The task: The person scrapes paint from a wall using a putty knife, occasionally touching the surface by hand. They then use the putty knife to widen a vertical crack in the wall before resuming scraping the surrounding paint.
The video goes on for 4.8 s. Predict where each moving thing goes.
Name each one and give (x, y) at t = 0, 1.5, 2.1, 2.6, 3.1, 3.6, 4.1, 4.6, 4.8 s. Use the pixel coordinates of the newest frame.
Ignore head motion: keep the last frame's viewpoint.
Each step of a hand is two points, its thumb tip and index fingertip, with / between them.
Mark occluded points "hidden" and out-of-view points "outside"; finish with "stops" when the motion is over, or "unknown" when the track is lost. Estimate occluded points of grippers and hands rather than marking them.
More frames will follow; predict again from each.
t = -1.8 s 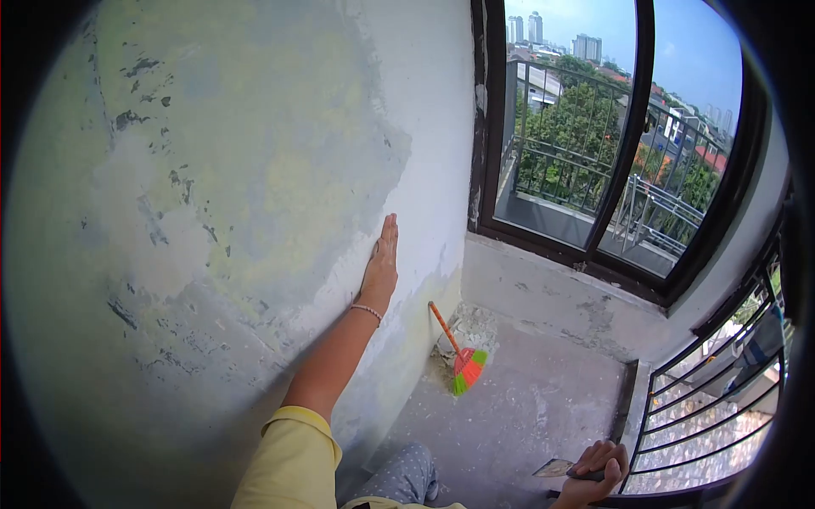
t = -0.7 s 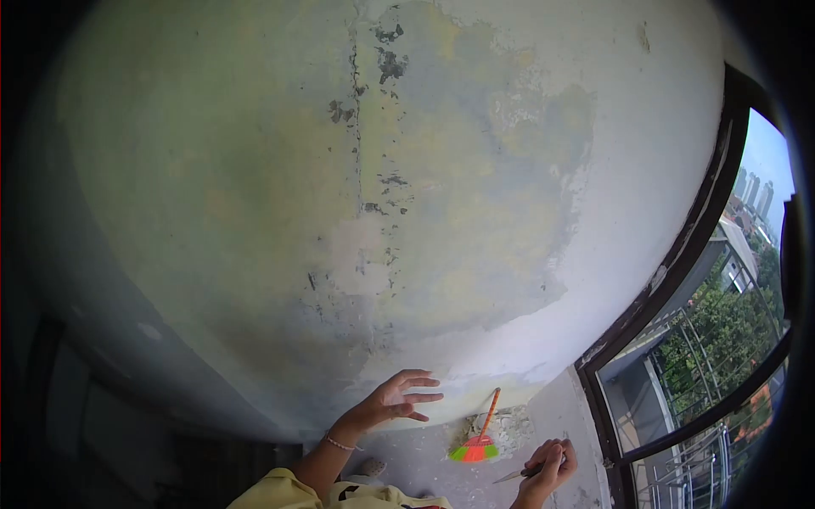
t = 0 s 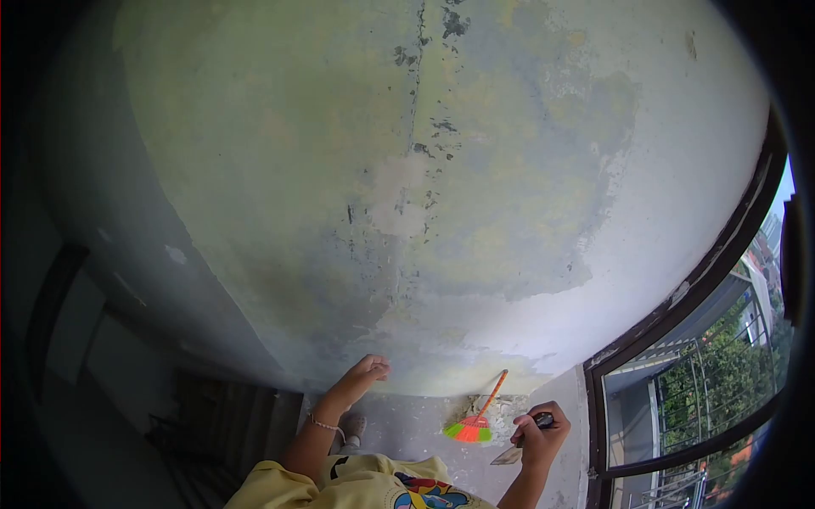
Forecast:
putty knife with dark handle: (520, 440) (361, 121) (363, 134) (362, 149) (360, 170) (386, 187) (405, 139) (389, 201) (378, 224)
left hand: (386, 366)/(385, 360) (260, 231)/(309, 236) unknown
right hand: (522, 413)/(531, 417) (378, 48)/(390, 76) (385, 65)/(394, 93) (386, 89)/(394, 117) (384, 122)/(388, 145) (422, 142)/(419, 175) (431, 75)/(420, 89) (414, 168)/(416, 188) (398, 201)/(401, 220)

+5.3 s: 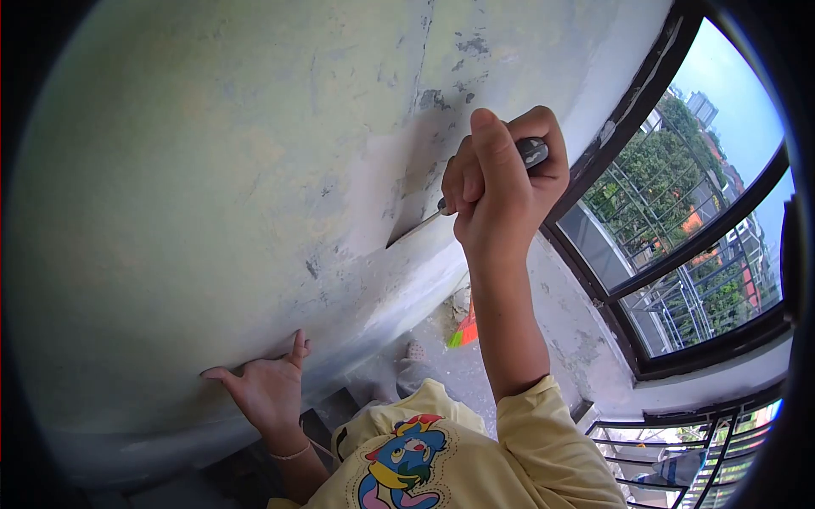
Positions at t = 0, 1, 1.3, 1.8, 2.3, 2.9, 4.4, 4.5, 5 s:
putty knife with dark handle: (446, 207) (445, 206) (450, 206) (424, 226) (446, 220) (467, 226) (502, 128) (418, 186) (422, 129)
right hand: (486, 110)/(506, 154) (489, 67)/(506, 122) (514, 64)/(532, 132) (451, 97)/(477, 149) (496, 89)/(510, 146) (583, 67)/(587, 145) unknown

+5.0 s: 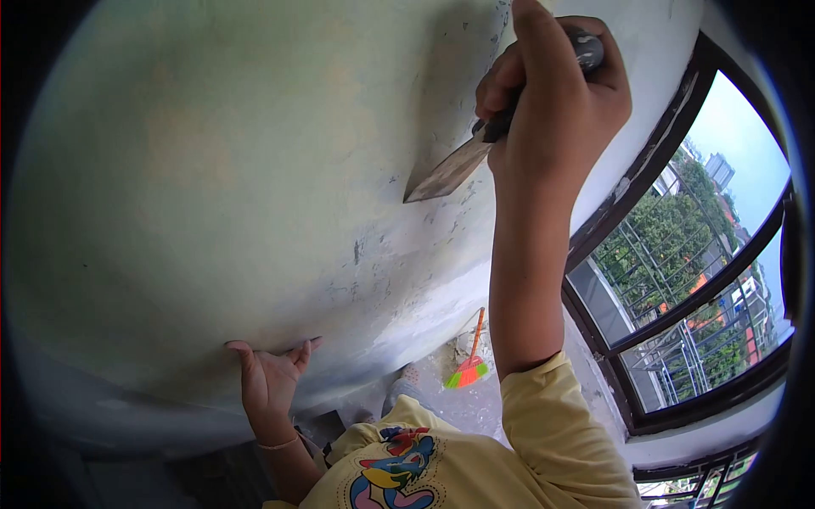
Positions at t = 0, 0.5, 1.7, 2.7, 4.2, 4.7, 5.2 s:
putty knife with dark handle: (486, 131) (505, 88) (492, 68) (509, 89) (494, 197) (539, 92) (554, 102)
right hand: outside/(546, 36) outside outside outside (574, 94)/(575, 146) outside/(600, 16) (604, 6)/(600, 37)

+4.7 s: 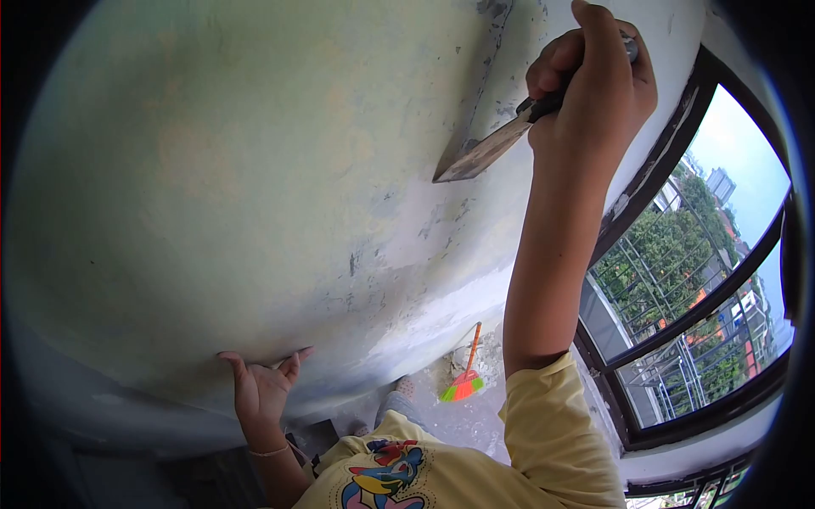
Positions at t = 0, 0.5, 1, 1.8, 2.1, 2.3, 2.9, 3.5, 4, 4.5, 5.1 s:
putty knife with dark handle: (530, 112) (544, 122) (505, 236) hidden hidden hidden hidden hidden hidden hidden hidden
left hand: (222, 346)/(269, 327) (220, 346)/(268, 328) (224, 352)/(261, 337) (301, 315)/(302, 278) (293, 329)/(299, 294) (290, 331)/(295, 296) (306, 306)/(290, 264) (475, 2)/outside outside outside outside
right hand: (581, 4)/(592, 34) (595, 23)/(591, 55) (535, 145)/(541, 182) unknown

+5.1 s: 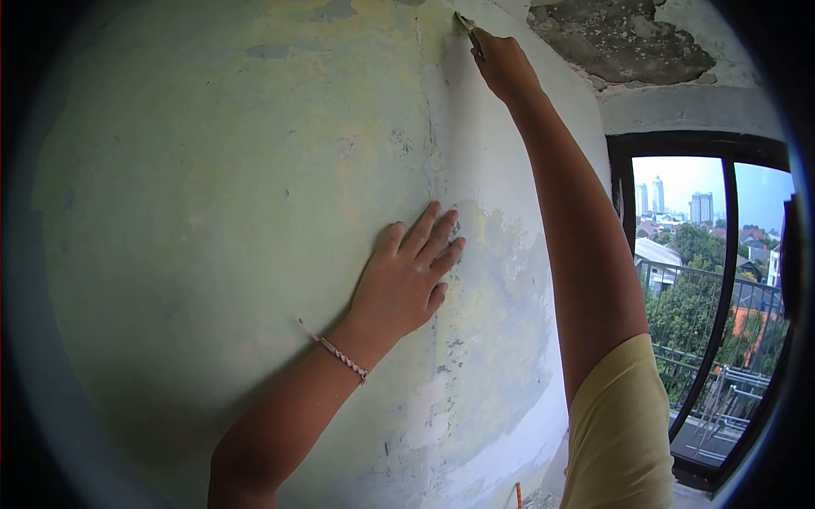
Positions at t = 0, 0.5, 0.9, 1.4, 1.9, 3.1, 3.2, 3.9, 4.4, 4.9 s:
putty knife with dark handle: (474, 38) (482, 26) (486, 33) (439, 46) (484, 36) (487, 24) (484, 22) (519, 47) (607, 292) outside
left hand: (441, 282)/(457, 241) (440, 284)/(449, 246) (441, 287)/(450, 250) (440, 287)/(449, 251) (443, 288)/(451, 254) (445, 267)/(452, 238) (444, 266)/(452, 236) (427, 275)/(442, 245) (414, 288)/(445, 247) (443, 372)/(455, 341)
right hand: (473, 49)/(477, 39) (482, 36)/(478, 19) (485, 32)/(491, 23) (438, 58)/(447, 46) (485, 50)/(483, 29) (489, 36)/(484, 18) (484, 34)/(481, 16) (521, 60)/(519, 42) (603, 298)/(606, 292) outside

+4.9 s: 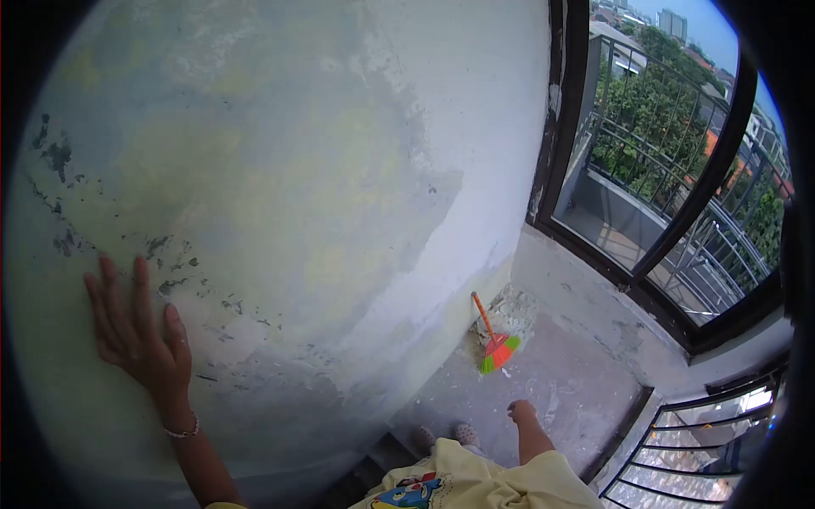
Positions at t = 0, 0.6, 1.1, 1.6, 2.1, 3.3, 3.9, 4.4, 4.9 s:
putty knife with dark handle: (512, 411) (538, 394) (535, 404) (528, 388) (480, 367) (439, 389) (431, 400) (350, 457) (294, 451)
left hand: (162, 305)/(140, 258) (260, 299)/(266, 266) (280, 329)/(290, 301) (357, 405)/(371, 383) (212, 403)/(164, 427) (230, 410)/(186, 435) (240, 417)/(196, 435) (244, 448)/(221, 447) (246, 458)/(231, 452)
right hand: (509, 415)/(507, 410) (543, 400)/(541, 394) (529, 410)/(532, 400) (539, 374)/(543, 374) (492, 337)/(499, 350) (418, 390)/(434, 396) (411, 398)/(422, 400) (337, 452)/(346, 453) (292, 468)/(293, 466)

